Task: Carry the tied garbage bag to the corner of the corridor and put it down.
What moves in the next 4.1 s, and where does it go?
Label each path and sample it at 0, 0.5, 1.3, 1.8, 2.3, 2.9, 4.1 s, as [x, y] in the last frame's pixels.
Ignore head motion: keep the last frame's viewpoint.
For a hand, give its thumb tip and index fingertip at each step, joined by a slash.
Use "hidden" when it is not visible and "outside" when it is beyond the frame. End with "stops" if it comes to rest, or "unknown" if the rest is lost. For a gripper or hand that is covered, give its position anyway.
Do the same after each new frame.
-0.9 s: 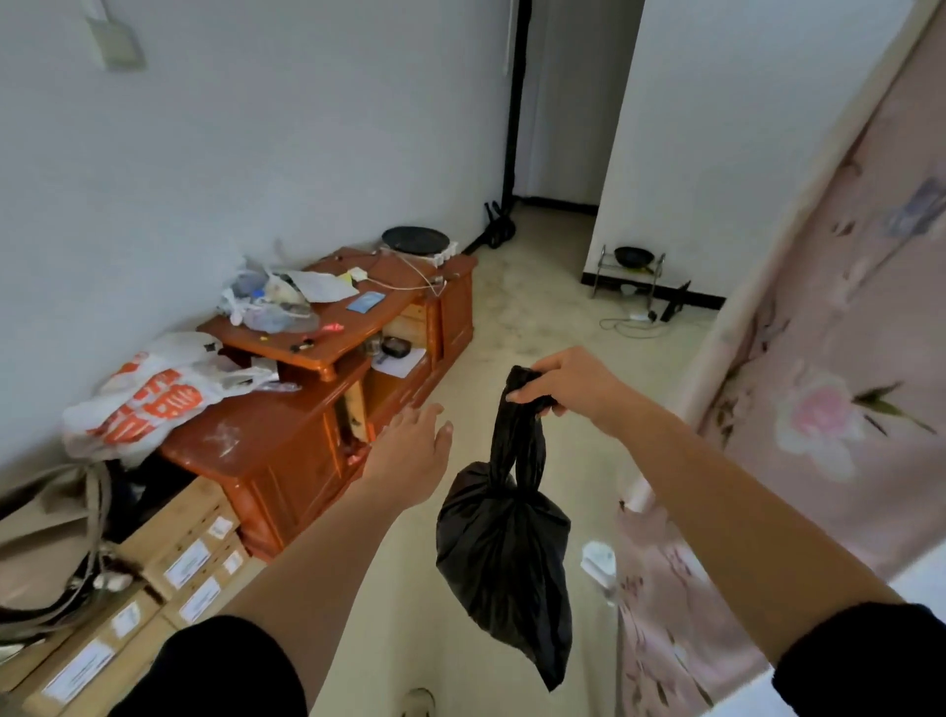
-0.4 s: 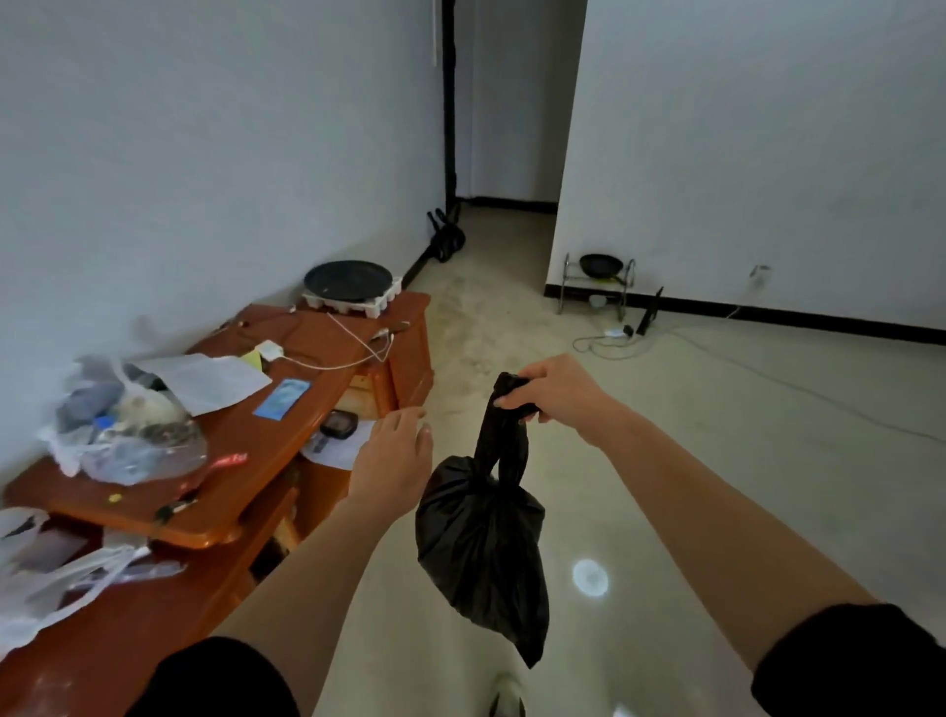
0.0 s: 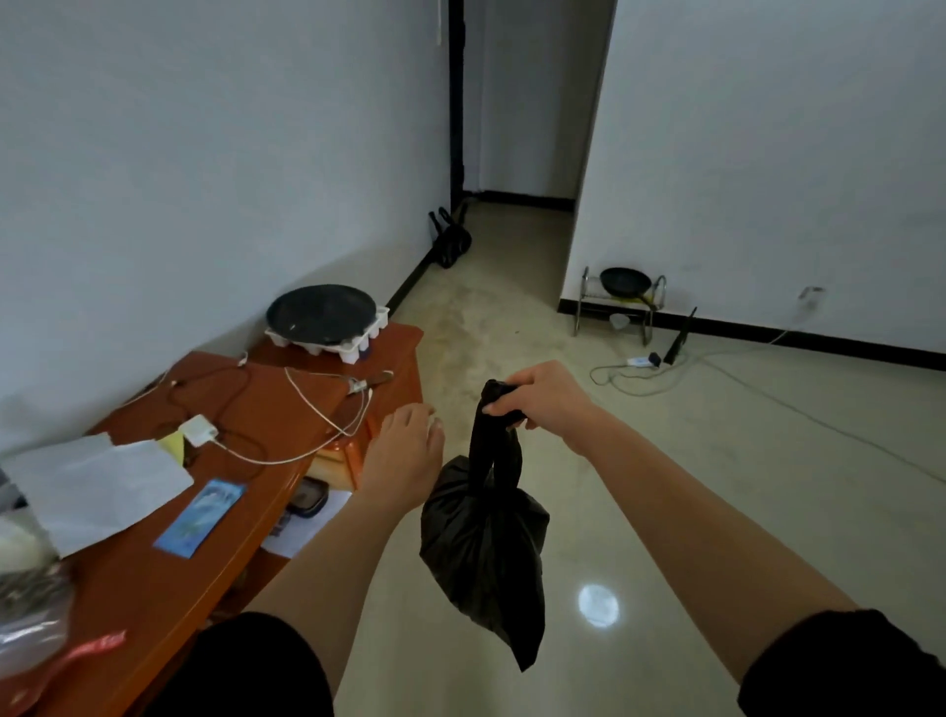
tied black garbage bag: [486, 544] [493, 305] [483, 179] [459, 162] [446, 159] [438, 182] [431, 222]
left hand: [435, 421]/[432, 411] [452, 260]/[449, 261] [452, 168]/[448, 167] [437, 151]/[435, 150] [429, 147]/[427, 147] [425, 175]/[424, 172] [418, 182]/[417, 185]
right hand: [487, 409]/[489, 401] [491, 231]/[492, 232] [479, 146]/[479, 147] [459, 139]/[460, 138] [443, 143]/[443, 142] [437, 175]/[440, 178] [433, 216]/[435, 220]

